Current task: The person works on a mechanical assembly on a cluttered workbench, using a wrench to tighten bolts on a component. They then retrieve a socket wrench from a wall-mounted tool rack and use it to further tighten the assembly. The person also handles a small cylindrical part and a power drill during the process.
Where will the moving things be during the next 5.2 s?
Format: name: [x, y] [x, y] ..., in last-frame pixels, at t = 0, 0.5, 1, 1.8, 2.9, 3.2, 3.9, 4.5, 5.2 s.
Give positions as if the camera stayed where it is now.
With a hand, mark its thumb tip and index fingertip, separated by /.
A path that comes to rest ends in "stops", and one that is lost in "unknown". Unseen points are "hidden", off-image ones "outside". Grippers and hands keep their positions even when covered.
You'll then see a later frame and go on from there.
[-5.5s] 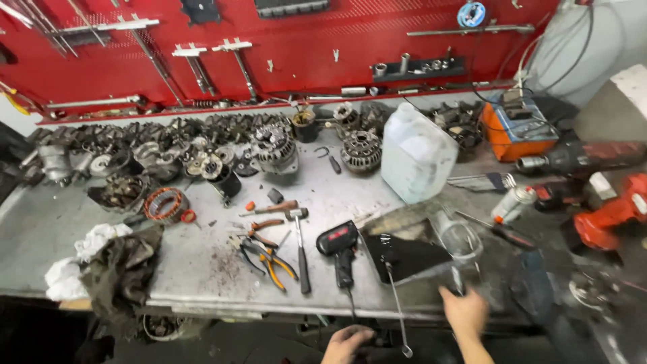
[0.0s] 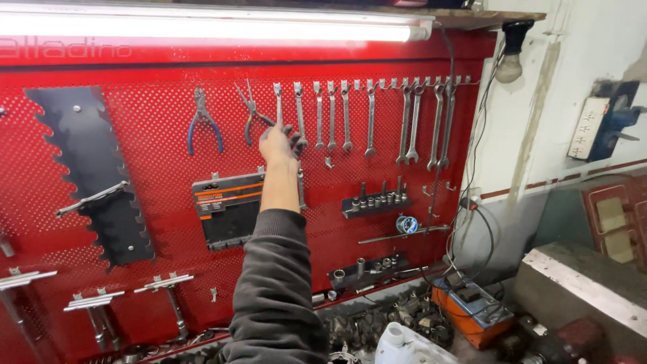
small silver combination wrench: [279, 113] [280, 96] [430, 208] outside outside outside outside outside outside
left hand: [276, 121]/[275, 126] [281, 100]/[299, 105] [464, 359]/[457, 344] outside outside outside outside outside outside

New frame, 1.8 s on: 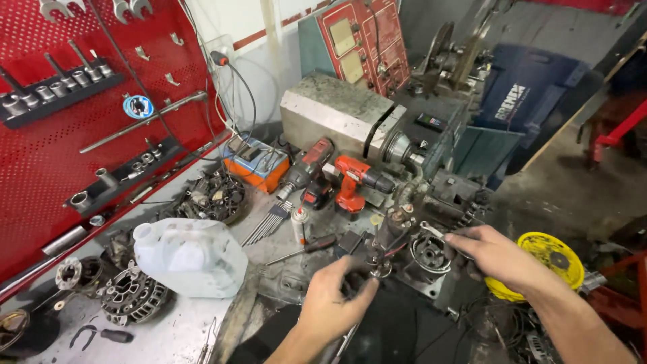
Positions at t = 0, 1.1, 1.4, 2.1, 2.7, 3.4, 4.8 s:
small silver combination wrench: [437, 233] [423, 223] [420, 216] [418, 226] [428, 207] [403, 196] [418, 226]
left hand: [375, 285]/[366, 272] [391, 254]/[361, 226] [388, 273]/[373, 254] [392, 276]/[379, 259] [394, 280]/[383, 261] [398, 282]/[381, 271] [395, 284]/[379, 272]
right hand: [447, 238]/[450, 257] [422, 222]/[454, 245] [422, 220]/[445, 219] [420, 224]/[451, 256] [424, 215]/[428, 203] [402, 221]/[420, 208] [418, 233]/[434, 250]

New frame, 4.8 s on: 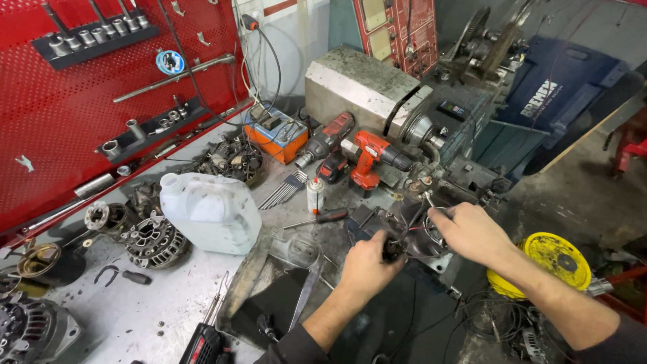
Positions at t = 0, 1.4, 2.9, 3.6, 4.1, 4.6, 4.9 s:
small silver combination wrench: [433, 205] [452, 200] [431, 195] [428, 189] [428, 190] [422, 192] [423, 196]
right hand: [432, 211]/[445, 230] [461, 214]/[462, 203] [427, 200]/[430, 189] [422, 195]/[430, 184] [427, 199]/[432, 184] [423, 198]/[430, 185] [426, 203]/[437, 193]

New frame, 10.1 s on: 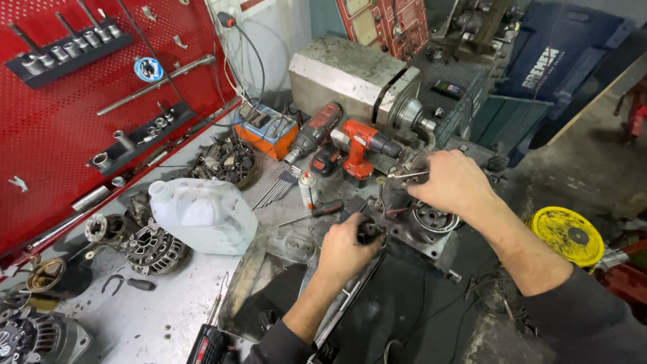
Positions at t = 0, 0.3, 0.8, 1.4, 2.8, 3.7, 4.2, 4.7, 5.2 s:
small silver combination wrench: [409, 175] [408, 174] [411, 178] [416, 180] [414, 173] [415, 180] [431, 164] [467, 188] [434, 198]
small cylindrical motor part with wires: [368, 232] [367, 231] [364, 227] [363, 220] [363, 221] [365, 221] [368, 218] [371, 227] [373, 229]
left hand: [382, 239]/[368, 226] [381, 238]/[367, 225] [377, 234]/[365, 218] [377, 229]/[360, 218] [378, 230]/[365, 212] [379, 228]/[364, 216] [381, 228]/[371, 208] [383, 234]/[366, 222] [391, 232]/[375, 218]
right hand: [412, 189]/[429, 177] [412, 189]/[426, 176] [403, 186]/[427, 172] [412, 191]/[421, 171] [410, 181]/[424, 172] [414, 191]/[418, 173] [429, 174]/[433, 160] [462, 198]/[460, 187] [439, 208]/[424, 202]

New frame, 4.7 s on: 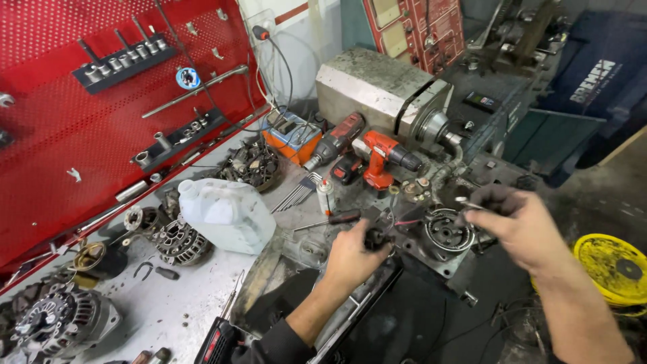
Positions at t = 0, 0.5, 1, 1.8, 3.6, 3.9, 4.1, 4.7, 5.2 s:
small silver combination wrench: [477, 206] [443, 214] [398, 274] [362, 246] hidden hidden hidden hidden hidden
small cylindrical motor part with wires: [376, 239] [376, 241] [214, 278] outside [150, 351] [166, 337] [169, 333] [179, 321] [179, 321]
left hand: [388, 246]/[372, 233] [394, 245]/[380, 230] [248, 269]/[237, 264] [169, 349]/[159, 353] [156, 335]/[156, 338] [171, 317]/[169, 327] [176, 314]/[163, 332] [160, 330]/[162, 326] outside
right hand: [471, 216]/[470, 205] [447, 225]/[434, 217] [398, 279]/[396, 276] [362, 252]/[363, 241] unknown

